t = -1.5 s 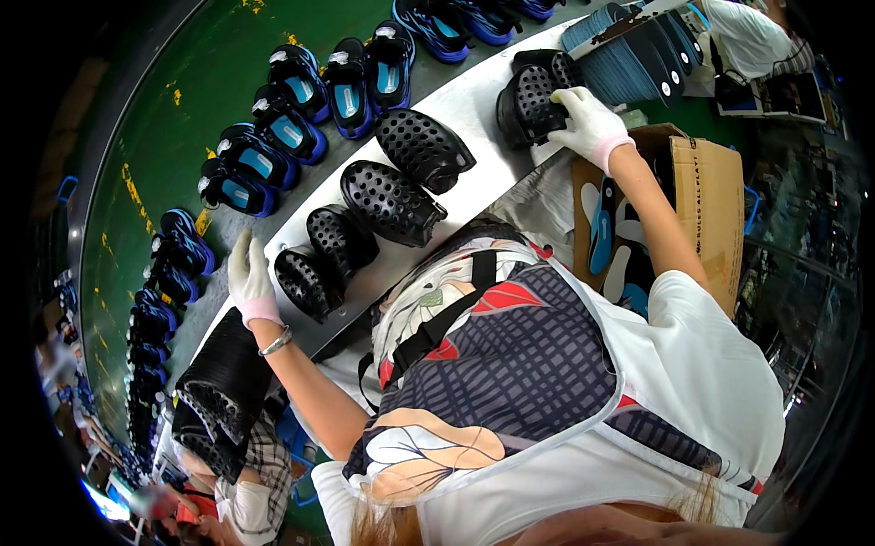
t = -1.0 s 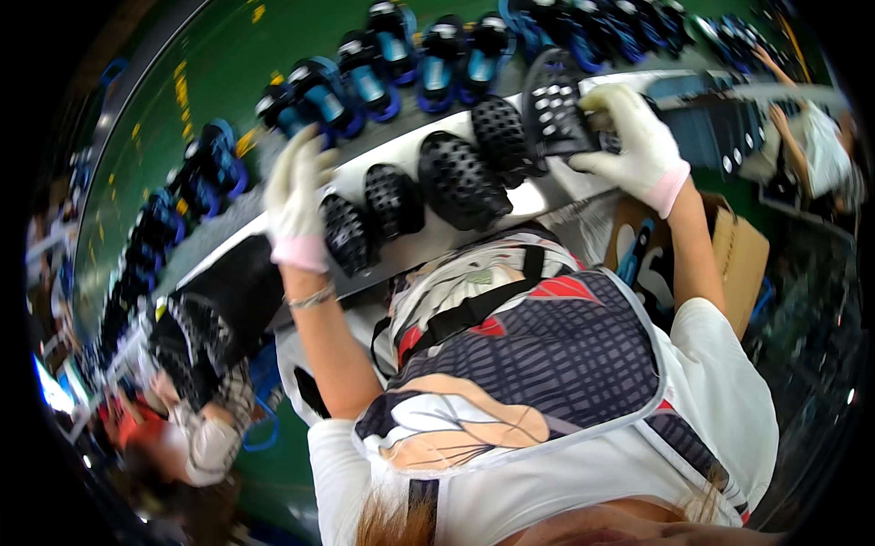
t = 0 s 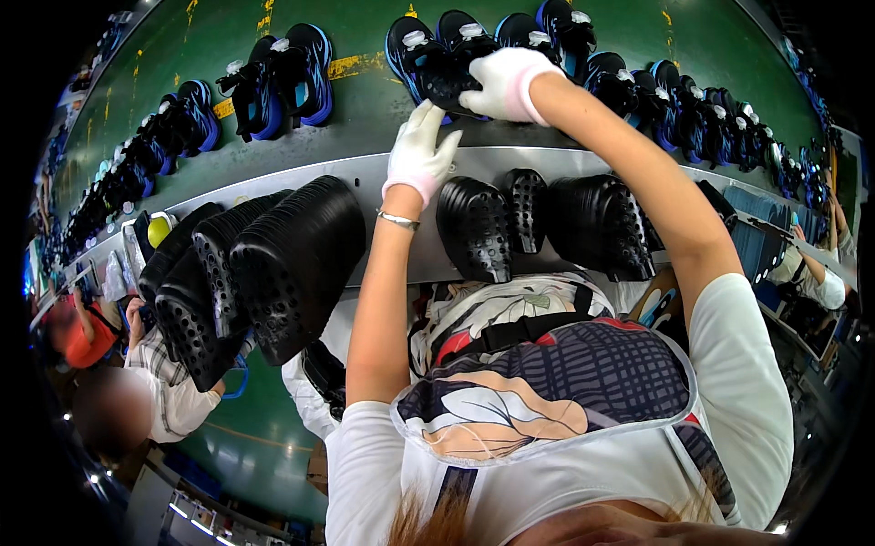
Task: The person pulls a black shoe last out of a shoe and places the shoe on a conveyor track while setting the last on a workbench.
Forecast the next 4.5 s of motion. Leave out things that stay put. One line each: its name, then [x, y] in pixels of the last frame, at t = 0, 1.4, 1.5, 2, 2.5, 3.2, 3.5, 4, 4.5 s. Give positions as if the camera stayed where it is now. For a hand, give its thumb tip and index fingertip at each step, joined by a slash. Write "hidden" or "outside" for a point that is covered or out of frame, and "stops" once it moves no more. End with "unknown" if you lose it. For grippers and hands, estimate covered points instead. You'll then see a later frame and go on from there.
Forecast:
black perforated shoe last: hidden [734, 232] [734, 232] [734, 232] [738, 240] [481, 158] [439, 114] [432, 66] hidden
black and blue sneaker: [414, 60] [368, 68] [372, 67] [347, 76] stops
black and blue sneaker: [465, 44] [465, 44] [465, 44] [465, 44] [465, 44] [465, 44] [465, 44] [416, 46] [403, 45]
left hand: [453, 131]/[444, 103] [384, 104]/[367, 90] [383, 108]/[368, 87] [458, 128]/[446, 108] [500, 156]/[491, 134] [488, 158]/[493, 138] [427, 105]/[438, 103] [449, 106]/[445, 93] [441, 101]/[433, 104]
right hand: [469, 100]/[492, 91] [541, 107]/[542, 105] [655, 141]/[649, 132] [721, 263]/[723, 250] [727, 267]/[736, 255] [530, 217]/[541, 174] [471, 151]/[494, 140] [451, 68]/[476, 73] [422, 77]/[423, 68]

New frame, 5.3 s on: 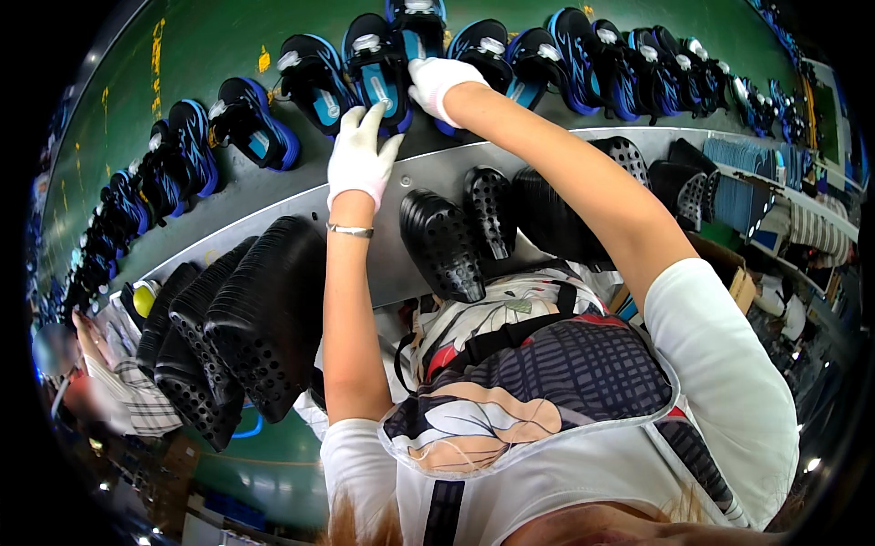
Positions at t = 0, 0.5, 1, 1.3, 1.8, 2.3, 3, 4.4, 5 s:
black perforated shoe last: [689, 199] [689, 199] [689, 199] [689, 199] [691, 203] [618, 243] [419, 117] hidden hidden
black and blue sneaker: [377, 68] [414, 47] [385, 72] [373, 70] [373, 70] [373, 70] [373, 70] [361, 59] [338, 82]
black and blue sneaker: [418, 30] [482, 44] [442, 53] stops
left hand: [393, 131]/[380, 110] [447, 57]/[431, 71] [420, 108]/[411, 90] [415, 129]/[405, 104] [421, 160]/[409, 138] [576, 167]/[573, 138] [402, 146]/[391, 129] [409, 106]/[394, 100] [381, 141]/[358, 112]
right hand: [426, 93]/[422, 80] [526, 96]/[520, 89] [699, 173]/[699, 164] [690, 220]/[693, 208] [671, 225]/[684, 200] [619, 273]/[627, 220] [437, 135]/[465, 118] [411, 102]/[409, 92] [701, 219]/[702, 205]

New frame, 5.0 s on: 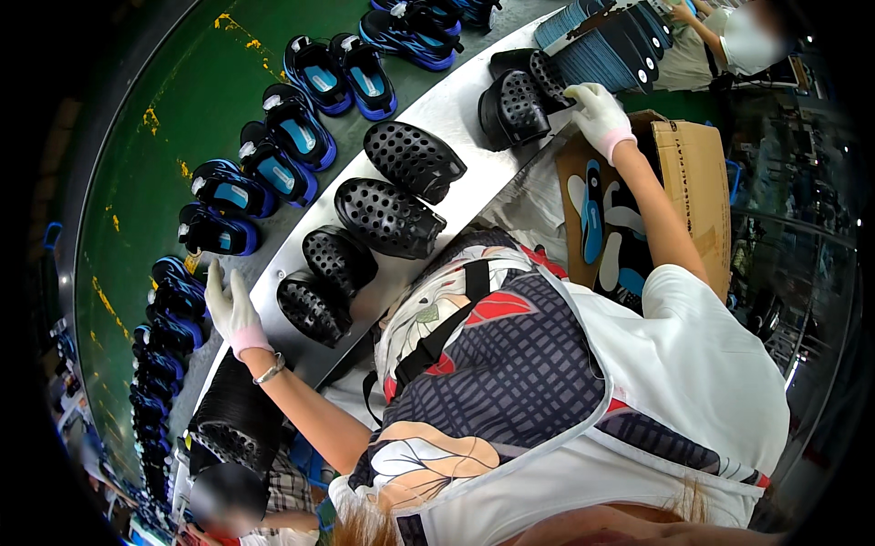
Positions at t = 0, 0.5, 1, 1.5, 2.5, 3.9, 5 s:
black perforated shoe last: [548, 79] [562, 69] [270, 284] [226, 270] hidden hidden hidden
black perforated shoe last: [520, 106] [520, 106] [520, 106] [520, 106] hidden [509, 109] [426, 123]
black and blue sneaker: [232, 188] [232, 188] [232, 188] [232, 188] [224, 189] [209, 252] [209, 252]
left hand: [233, 271]/[214, 260] [249, 278]/[233, 266] [252, 284]/[266, 243] [216, 271]/[216, 253] [272, 201]/[276, 202] [257, 284]/[249, 274] [279, 268]/[274, 251]
right hand: [580, 109]/[571, 94] [588, 101]/[584, 83] [324, 290]/[299, 264] [245, 279]/[262, 254] [235, 203]/[243, 190] [480, 142]/[475, 127] [465, 161]/[433, 120]

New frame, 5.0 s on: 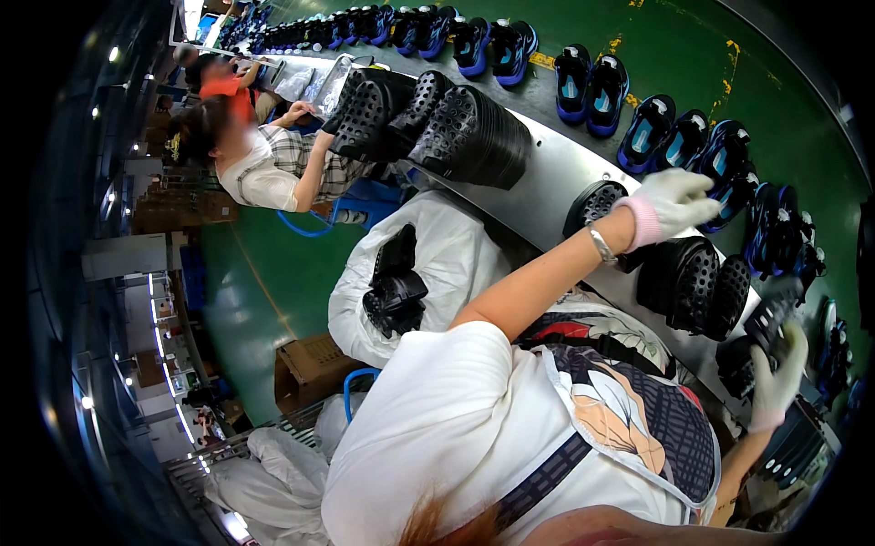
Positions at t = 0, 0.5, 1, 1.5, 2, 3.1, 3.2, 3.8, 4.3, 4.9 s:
black perforated shoe last: [774, 314] [647, 169] [654, 150] [660, 116] hidden hidden hidden hidden hidden hidden
black perforated shoe last: [790, 394] [790, 394] [790, 394] [790, 394] [790, 394] [790, 394] [790, 394] [787, 391] [803, 400] [724, 200]
black and blue sneaker: [645, 132] [645, 132] [645, 132] [654, 114] [646, 113] [617, 99] [609, 101] [606, 90] stops
left hand: [713, 210]/[705, 197] [630, 125]/[637, 121] [626, 158]/[633, 148] [658, 161]/[655, 154] [658, 162]/[648, 158] [614, 101]/[599, 85] [612, 98]/[593, 94] [612, 91]/[591, 86] [589, 88]/[566, 65] [715, 168]/[721, 168]
right hand: [760, 353]/[787, 323] [650, 186]/[660, 179] [662, 158]/[683, 173] [656, 125]/[673, 136] [649, 126]/[656, 133] [764, 403]/[764, 402] [757, 418]/[756, 418] [760, 422]/[770, 412] [775, 427]/[785, 418] [726, 246]/[738, 210]

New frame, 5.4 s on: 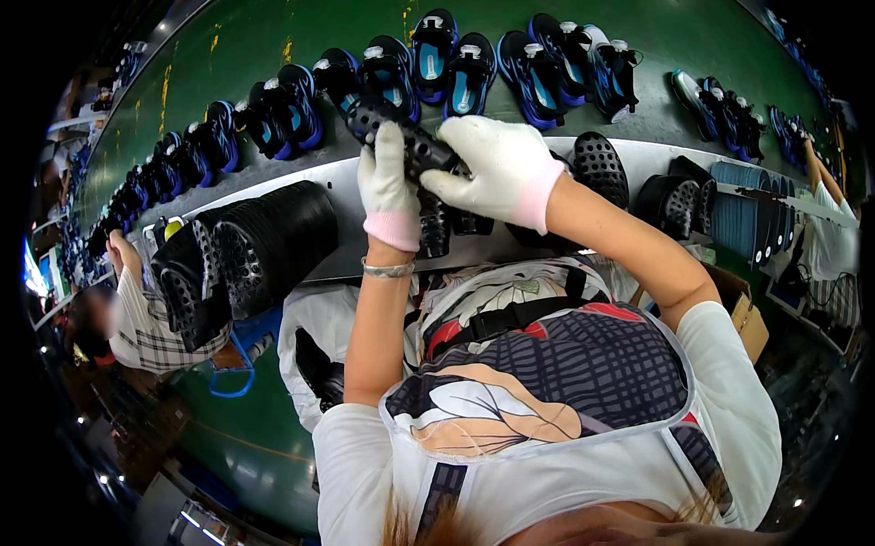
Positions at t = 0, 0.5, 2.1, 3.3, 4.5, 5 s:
black perforated shoe last: [402, 141] [404, 104] hidden hidden hidden hidden
black perforated shoe last: [681, 207] [681, 207] [681, 207] [688, 213] [429, 101] hidden
black and blue sneaker: [391, 78] [383, 70] [351, 86] stops
black and blue sneaker: [433, 57] [433, 57] [419, 51] [410, 83] [410, 83] [403, 75]
black and blue sneaker: [469, 75] [469, 75] [461, 69] [444, 62] stops
left hand: [385, 126]/[398, 125] [405, 123]/[400, 110] [443, 95]/[437, 92] [452, 141]/[449, 125] [420, 140]/[414, 117] [445, 128]/[430, 114]
right hand: [432, 178]/[455, 151] [412, 102]/[447, 107] [480, 112]/[484, 107] [680, 243]/[697, 219] [444, 112]/[468, 106] [419, 93]/[423, 91]

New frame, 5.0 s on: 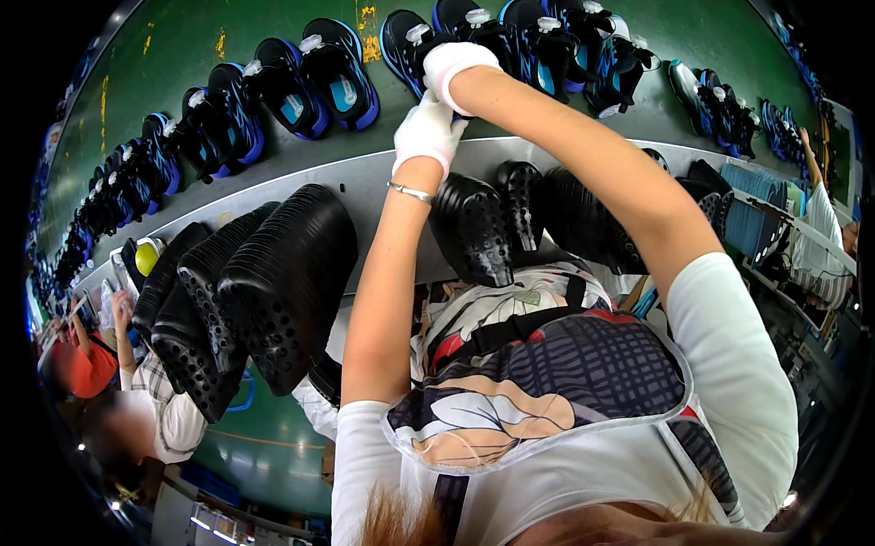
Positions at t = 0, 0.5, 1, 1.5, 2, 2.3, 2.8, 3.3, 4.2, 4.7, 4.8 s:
black perforated shoe last: [722, 205] [722, 205] [722, 205] [722, 205] [728, 204] [617, 192] [462, 157] [451, 80] hidden hidden hidden
black and blue sneaker: [409, 52] [407, 57] [390, 66] [359, 68] [359, 68] [359, 68] [359, 68] [359, 68] [359, 68] [336, 71] [339, 70]
black and blue sneaker: [468, 27] [468, 27] [468, 27] [468, 27] [468, 27] [468, 27] [468, 27] [468, 27] [398, 41] [404, 86] [404, 86]
left hand: [467, 121]/[446, 102] [456, 108]/[443, 108] [426, 113]/[412, 92] [415, 125]/[402, 92] [446, 160]/[430, 128] [602, 199]/[585, 154] [477, 166]/[468, 140] [446, 112]/[425, 89] [442, 93]/[429, 88] [341, 82]/[320, 90] [344, 83]/[325, 93]
right hand: [436, 78]/[437, 73] [432, 79]/[427, 68] [573, 111]/[567, 94] [711, 235]/[714, 223] [725, 237]/[734, 223] [658, 251]/[663, 235] [508, 216]/[529, 184] [470, 91]/[497, 94] [422, 63]/[418, 55] [361, 64]/[351, 47] [356, 79]/[363, 57]

